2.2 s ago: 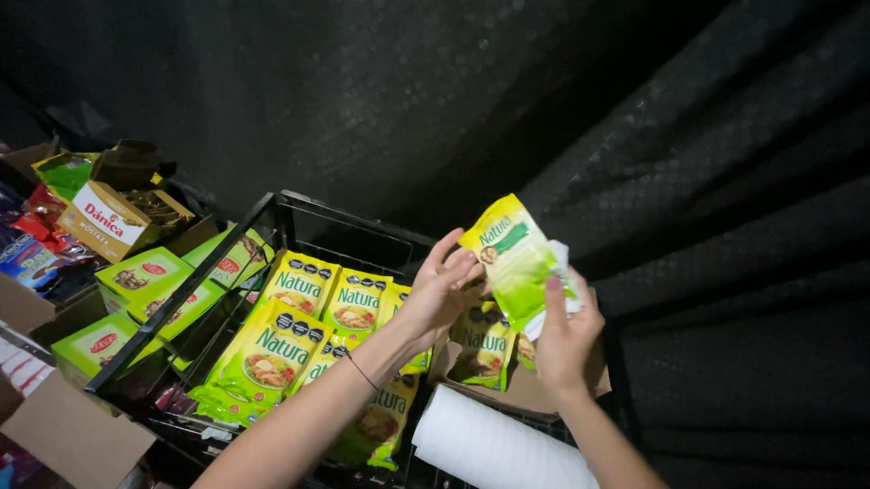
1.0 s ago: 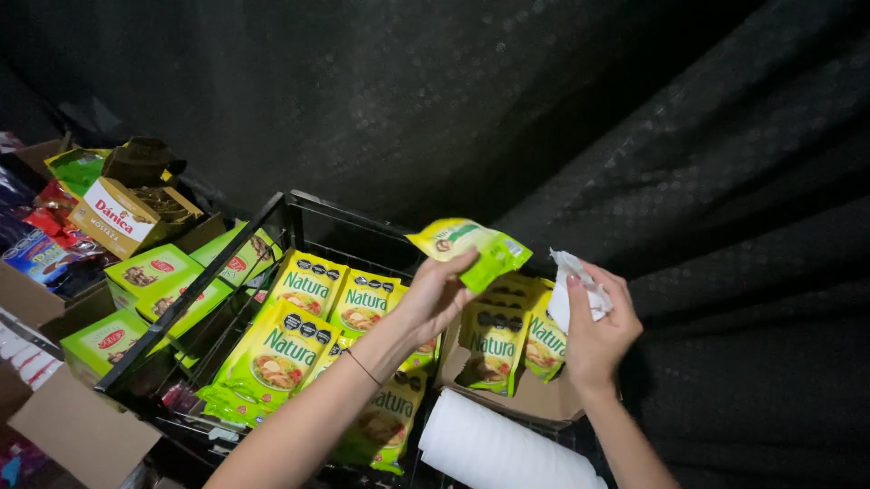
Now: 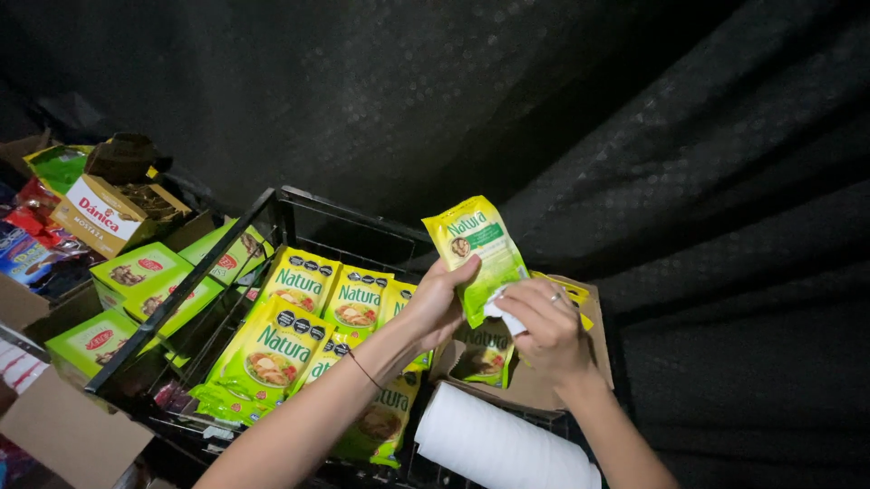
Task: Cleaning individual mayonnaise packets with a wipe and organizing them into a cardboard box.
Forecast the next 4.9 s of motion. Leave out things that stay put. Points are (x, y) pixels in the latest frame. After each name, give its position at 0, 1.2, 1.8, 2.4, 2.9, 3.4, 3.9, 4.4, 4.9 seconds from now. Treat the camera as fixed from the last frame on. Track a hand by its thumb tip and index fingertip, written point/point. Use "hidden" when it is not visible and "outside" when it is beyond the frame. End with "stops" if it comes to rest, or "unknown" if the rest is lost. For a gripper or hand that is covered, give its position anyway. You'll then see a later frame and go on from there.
white paper wipe: (506, 307) (471, 300) (494, 274) (473, 307) (500, 285) (496, 297) (535, 274) (487, 290) (527, 275)
yellow-green Natura mayonnaise packet: (477, 257) (479, 256) (501, 301) (478, 268) (484, 274) (465, 256) (502, 298) (503, 307) (506, 307)
left hand: (482, 254)/(485, 246) (433, 225)/(489, 227) (492, 251)/(513, 257) (459, 240)/(475, 240) (463, 241)/(480, 236) (435, 223)/(459, 221) (505, 266)/(511, 259) (504, 302)/(514, 272) (509, 289)/(514, 261)
right hand: (502, 300)/(494, 306) (493, 315)/(455, 287) (519, 297)/(485, 260) (498, 315)/(456, 291) (519, 300)/(489, 268) (525, 311)/(490, 294) (561, 293)/(533, 255) (511, 313)/(477, 280) (551, 289)/(523, 256)

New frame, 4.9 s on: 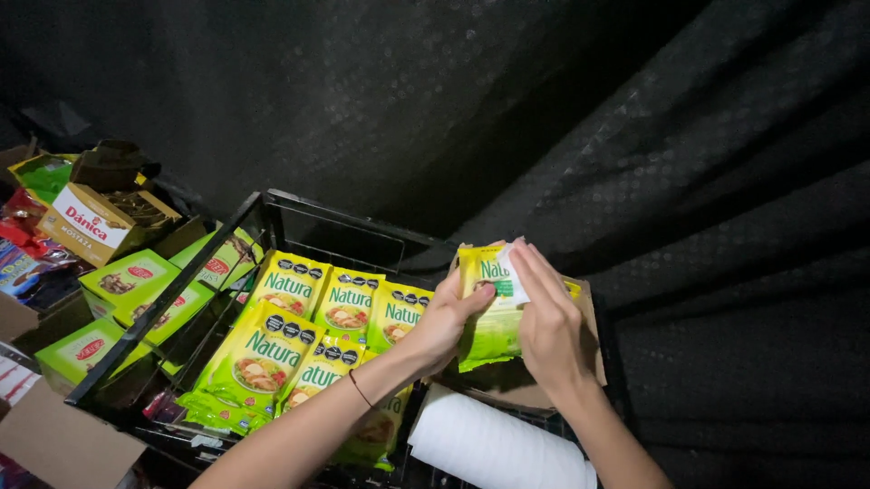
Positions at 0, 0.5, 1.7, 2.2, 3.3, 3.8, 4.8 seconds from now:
white paper wipe: (514, 272) (520, 340) (518, 348) (514, 302) (503, 291) (521, 276) (547, 268)
yellow-green Natura mayonnaise packet: (492, 304) (473, 274) (480, 347) (484, 354) stops
yellow-green Natura mayonnaise packet: (377, 428) (377, 428) (377, 428) (377, 428) (402, 369) (481, 287) (464, 255)
left hand: (497, 286)/(502, 258) (455, 249)/(457, 211) (431, 230)/(449, 228) (422, 263)/(425, 257) (417, 347)/(416, 340) (495, 236)/(485, 227) (449, 229)/(471, 239)
right hand: (538, 285)/(510, 252) (501, 305)/(490, 279) (484, 332)/(488, 313) (508, 313)/(504, 268) (511, 291)/(502, 281) (516, 279)/(494, 265) (563, 266)/(581, 258)

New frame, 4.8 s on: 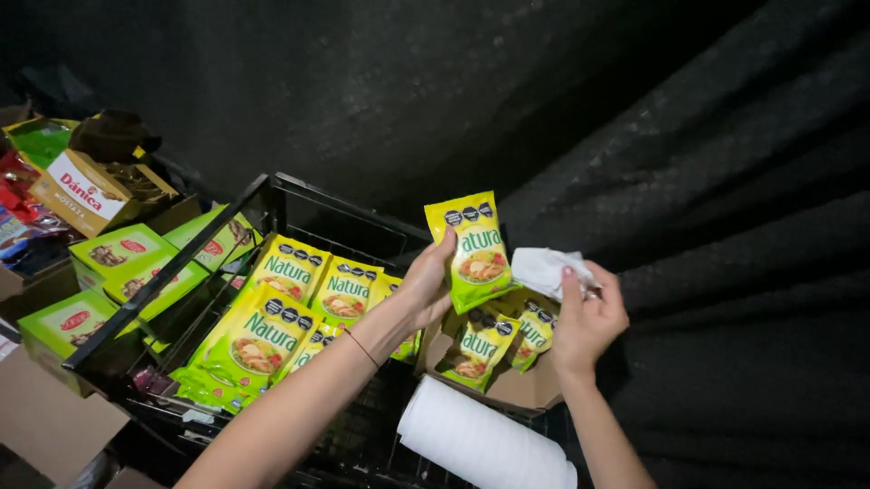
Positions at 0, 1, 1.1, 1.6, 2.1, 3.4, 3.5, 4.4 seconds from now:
white paper wipe: (546, 272) (518, 266) (509, 270) (489, 276) (549, 263) (548, 265) (523, 272) (492, 266)
yellow-green Natura mayonnaise packet: (470, 251) (457, 239) (456, 239) (452, 234) (462, 235) (471, 250) (472, 253) (480, 257)
left hand: (455, 226)/(475, 237) (475, 233)/(487, 240) (473, 229)/(487, 237) (467, 224)/(487, 232) (464, 219)/(487, 230) (447, 221)/(495, 235) stops
right hand: (562, 271)/(579, 264) (509, 285)/(506, 289) (499, 292)/(495, 293) (483, 296)/(478, 299) (552, 275)/(551, 268) (548, 274)/(544, 257) (523, 281)/(518, 261) (448, 324)/(481, 252)

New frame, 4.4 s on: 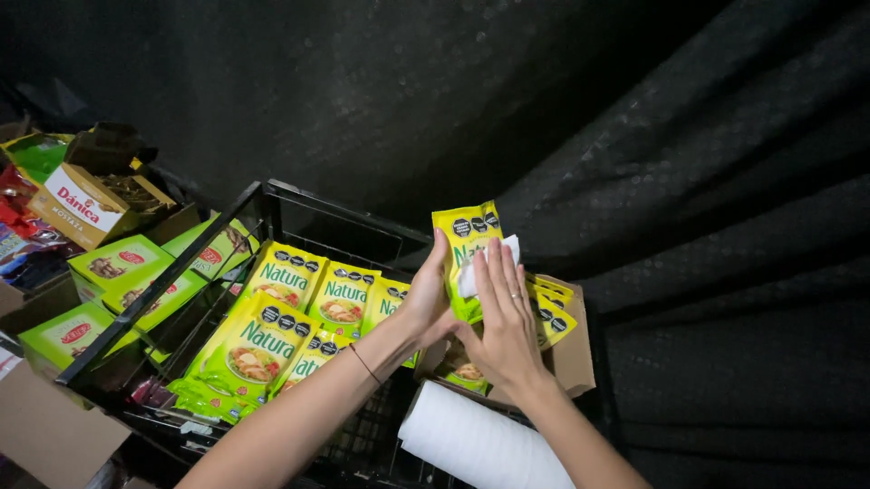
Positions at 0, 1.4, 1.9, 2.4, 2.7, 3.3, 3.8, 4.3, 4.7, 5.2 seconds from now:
white paper wipe: (487, 268) (516, 252) (527, 270) (503, 268) (489, 288) (522, 293) (465, 305) (632, 286) (589, 285) (565, 286)
yellow-green Natura mayonnaise packet: (473, 259) (487, 291) (490, 292) (480, 289) (459, 259) (444, 243) (465, 256) (548, 262) (511, 266) (481, 249)
left hand: (439, 224)/(489, 233) (474, 232)/(506, 254) (494, 261)/(501, 267) (478, 250)/(488, 258) (449, 226)/(462, 231) (419, 212)/(436, 195) (435, 225)/(463, 217) (505, 277)/(464, 247) (524, 279)/(526, 285) (491, 247)/(492, 243)
right hand: (443, 329)/(475, 254) (472, 299)/(502, 237) (533, 280)/(527, 253) (522, 286)/(500, 257) (509, 294)/(484, 273) (520, 289)/(515, 270) (492, 311)/(468, 276) (597, 274)/(608, 267) (558, 273)/(568, 272) (527, 269)/(547, 267)

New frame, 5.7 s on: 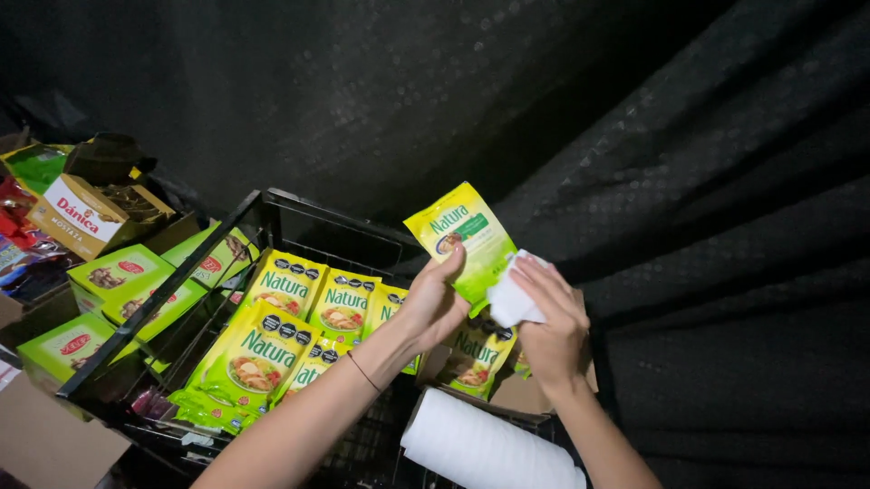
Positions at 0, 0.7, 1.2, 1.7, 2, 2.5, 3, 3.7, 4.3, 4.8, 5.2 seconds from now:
white paper wipe: (515, 292) (499, 303) (518, 292) (467, 313) (474, 301) (477, 297) (521, 288) (508, 276) (497, 281) (514, 270) (562, 268)
yellow-green Natura mayonnaise packet: (465, 247) (464, 248) (467, 252) (475, 253) (490, 267) (481, 260) (466, 255) (490, 275) (501, 291) (500, 300) (495, 286)
left hand: (466, 243)/(473, 237) (455, 234)/(471, 233) (437, 232)/(486, 239) (441, 236)/(495, 251) (460, 243)/(508, 265) (453, 239)/(500, 255) (436, 230)/(488, 241) (471, 252)/(489, 246) (489, 246)/(510, 237) (504, 259)/(511, 242) (473, 248)/(491, 223)
right hand: (521, 295)/(510, 277) (490, 302)/(483, 290) (519, 295)/(512, 270) (493, 318)/(453, 291) (503, 320)/(459, 285) (502, 310)/(464, 275) (544, 307)/(513, 269) (520, 306)/(503, 253) (517, 303)/(489, 258) (522, 298)/(503, 252) (574, 286)/(563, 249)

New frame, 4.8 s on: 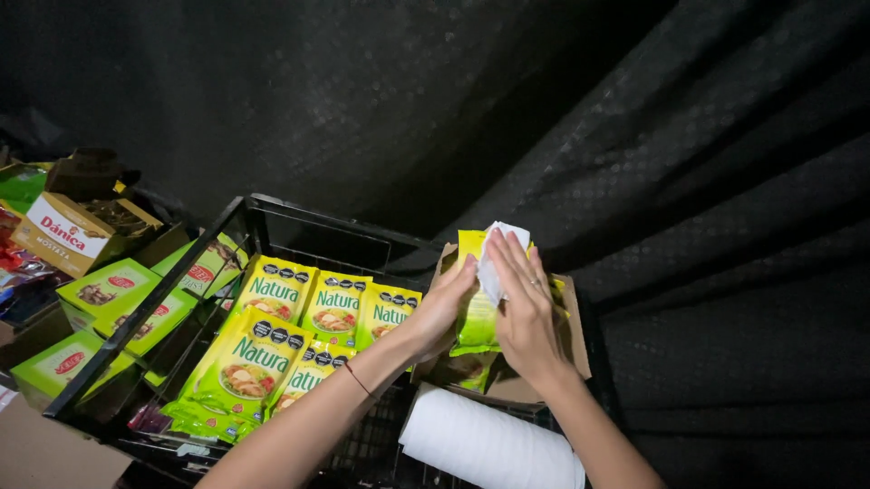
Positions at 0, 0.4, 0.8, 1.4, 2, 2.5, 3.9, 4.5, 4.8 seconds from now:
white paper wipe: (499, 259) (547, 255) (525, 311) (570, 337) (601, 323) hidden (520, 305) (501, 277) (510, 272)
yellow-green Natura mayonnaise packet: (484, 291) (474, 278) (495, 264) (581, 287) (621, 300) (585, 322) (569, 317) stops
yellow-green Natura mayonnaise packet: (252, 367) (252, 367) (252, 367) (252, 367) (252, 367) (252, 367) (278, 353) (394, 243) (437, 243)
left hand: (485, 249)/(494, 232) (455, 240)/(474, 214) (477, 267)/(489, 224) (536, 330)/(513, 251) (473, 326)/(462, 296) (473, 307)/(470, 289) (278, 352)/(245, 329) (387, 225)/(392, 225) (431, 225)/(445, 234)
right hand: (509, 287)/(486, 242) (561, 272)/(547, 235) (541, 266)/(494, 293) (530, 288)/(521, 303) (560, 302)/(555, 311) (534, 317)/(547, 317) (524, 303)/(502, 276) (515, 268)/(525, 262) (512, 273)/(507, 249)

